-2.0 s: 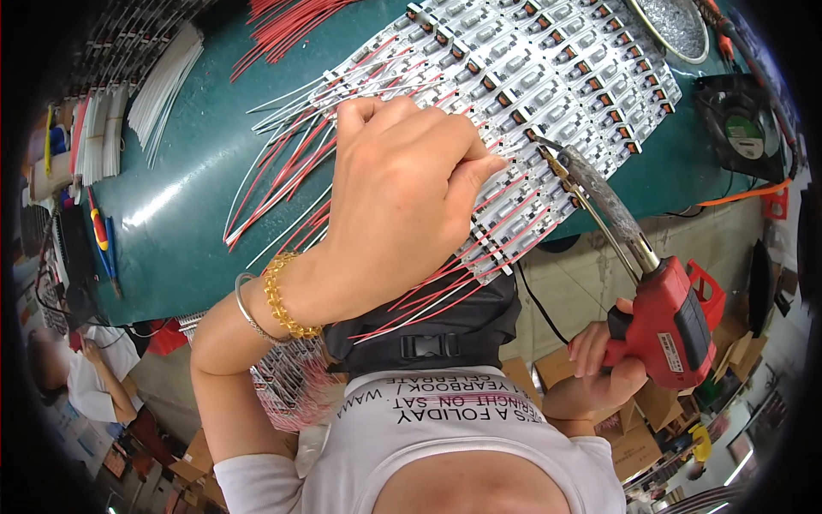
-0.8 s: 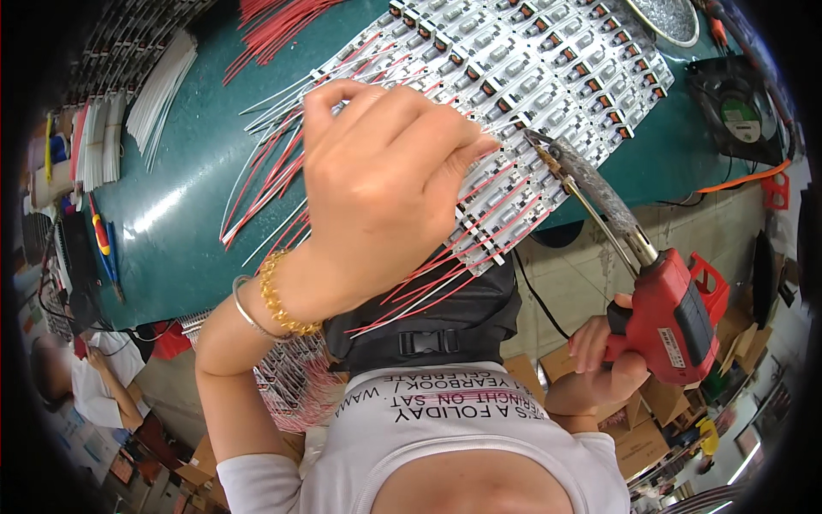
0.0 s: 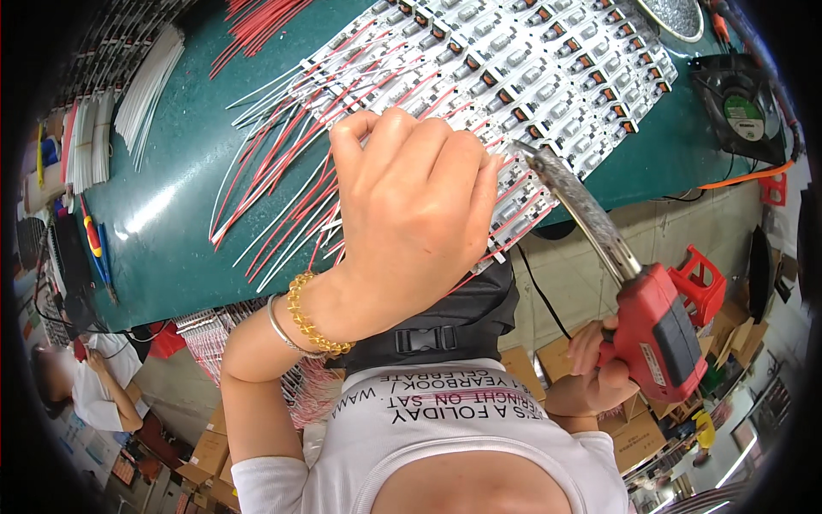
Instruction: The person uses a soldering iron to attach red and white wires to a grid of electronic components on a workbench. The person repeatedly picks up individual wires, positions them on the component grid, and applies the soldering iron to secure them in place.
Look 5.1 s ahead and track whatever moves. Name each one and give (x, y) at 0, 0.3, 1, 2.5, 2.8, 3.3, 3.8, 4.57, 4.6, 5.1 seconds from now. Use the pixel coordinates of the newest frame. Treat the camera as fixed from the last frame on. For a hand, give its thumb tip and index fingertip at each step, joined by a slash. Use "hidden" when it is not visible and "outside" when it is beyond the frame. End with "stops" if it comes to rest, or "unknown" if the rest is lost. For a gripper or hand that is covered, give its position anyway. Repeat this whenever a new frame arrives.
red soldering gun: (645, 294) (653, 295) (645, 300) (670, 276) (668, 282) (669, 326) (639, 318) (654, 327) (652, 325) (659, 337)
small bunch of white wires: (498, 153) (502, 154) (516, 173) hidden hidden hidden hidden hidden hidden hidden
small bunch of white wires: hidden hidden hidden (176, 79) (162, 88) (494, 205) (498, 207) (516, 221) stops
left hand: (479, 160)/(473, 174) (479, 159)/(473, 173) (490, 178)/(490, 183) (171, 99)/(167, 86) (169, 99)/(168, 102) (496, 200)/(486, 212) (498, 200)/(489, 215) (499, 220)/(499, 228) stops
right hand: (621, 384)/(614, 301) (633, 384)/(623, 289) (627, 386)/(611, 313) (644, 344)/(629, 276) (644, 350)/(629, 285) (641, 408)/(628, 314) (624, 399)/(611, 323) (623, 400)/(623, 327) (619, 398)/(622, 330) (625, 405)/(625, 332)

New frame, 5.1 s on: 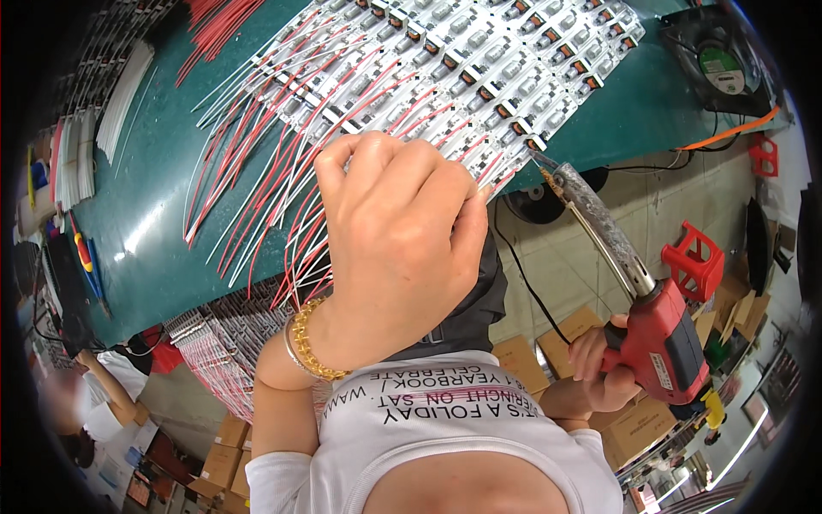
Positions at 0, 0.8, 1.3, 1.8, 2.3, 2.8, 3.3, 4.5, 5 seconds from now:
red soldering gun: (655, 308) (690, 263) (661, 184) (549, 64) (552, 75) (568, 99) (580, 107) (572, 128) (588, 133)
white circuit board panel: (447, 66) (442, 84) (393, 129) stops
small bunch of white wires: (480, 190) (410, 64) (238, 51) (269, 73) (268, 73) (269, 76) (243, 53) (277, 100) (280, 102)
left hand: (465, 191)/(461, 202) (396, 85)/(386, 79) (241, 60)/(243, 73) (281, 68)/(264, 88) (279, 70)/(263, 86) (280, 73)/(263, 86) (247, 59)/(238, 68) (299, 81)/(280, 95) (304, 83)/(289, 87)
right hand: (624, 384)/(618, 306) (663, 345)/(646, 257) (608, 338)/(631, 180) (571, 185)/(543, 146) (559, 212)/(547, 144) (561, 234)/(556, 154) (576, 244)/(561, 156) (568, 264)/(555, 170) (594, 275)/(560, 178)

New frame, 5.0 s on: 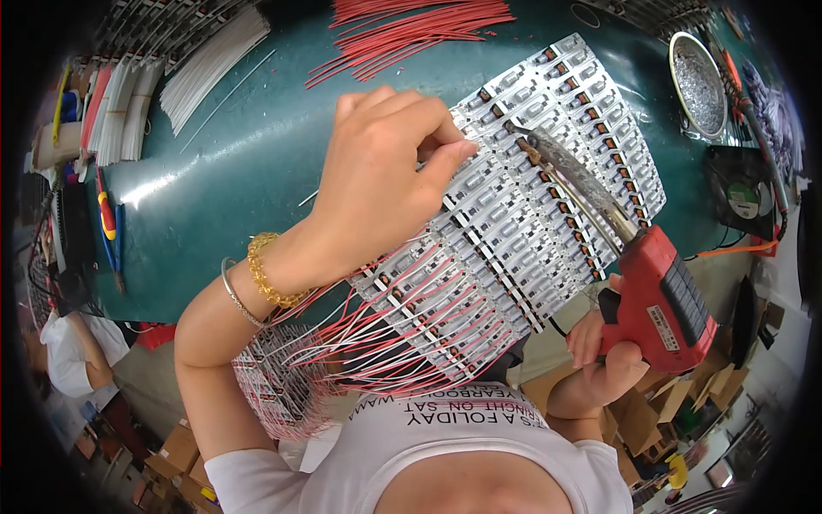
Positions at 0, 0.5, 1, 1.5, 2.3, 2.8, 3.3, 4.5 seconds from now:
red soldering gun: (647, 258) (628, 260) (632, 256) (631, 260) (673, 278) (676, 294) (662, 284) (658, 289)
small bunch of white wires: hidden hidden hidden hidden (220, 50) (234, 44) (450, 159) (448, 182)
left hand: (458, 150)/(445, 150) (463, 156)/(444, 161) (464, 155)/(441, 161) (465, 152)/(443, 161) (239, 75)/(232, 51) (240, 54)/(231, 60) (455, 159)/(440, 161) (469, 179)/(456, 181)
right hand: (637, 353)/(615, 277) (616, 349)/(604, 285) (622, 343)/(605, 286) (616, 350)/(609, 282) (653, 345)/(637, 281) (648, 359)/(637, 291) (642, 375)/(621, 286) (643, 373)/(614, 299)

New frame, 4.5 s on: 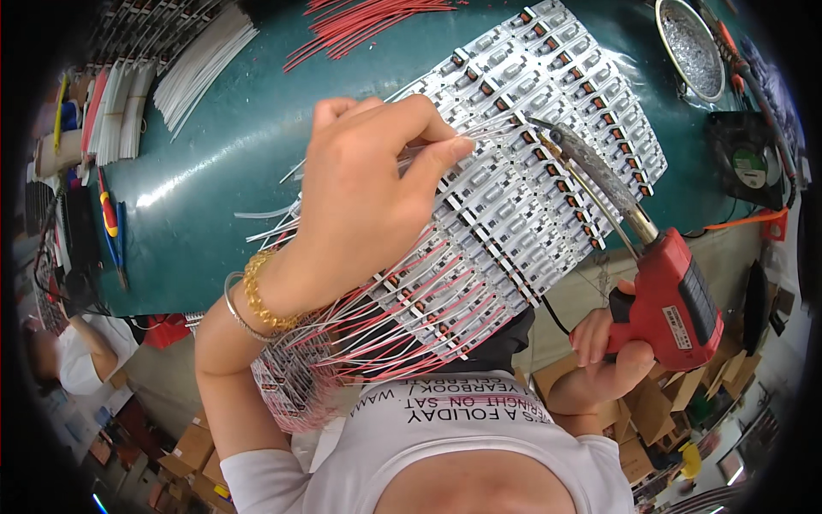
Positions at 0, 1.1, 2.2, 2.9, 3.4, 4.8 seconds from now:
red soldering gun: (664, 260) (633, 254) (646, 271) (651, 275) (648, 295) (638, 302)
small bunch of white wires: (424, 149) (437, 159) (445, 174) (448, 173) (460, 193) (480, 215)
left hand: (446, 145)/(433, 147) (456, 148)/(439, 157) (459, 166)/(449, 168) (462, 163)/(451, 165) (482, 182)/(467, 191) (492, 199)/(482, 207)
right hand: (650, 352)/(617, 273) (619, 345)/(604, 277) (633, 362)/(608, 289) (630, 366)/(612, 282) (632, 375)/(614, 296) (621, 376)/(609, 317)

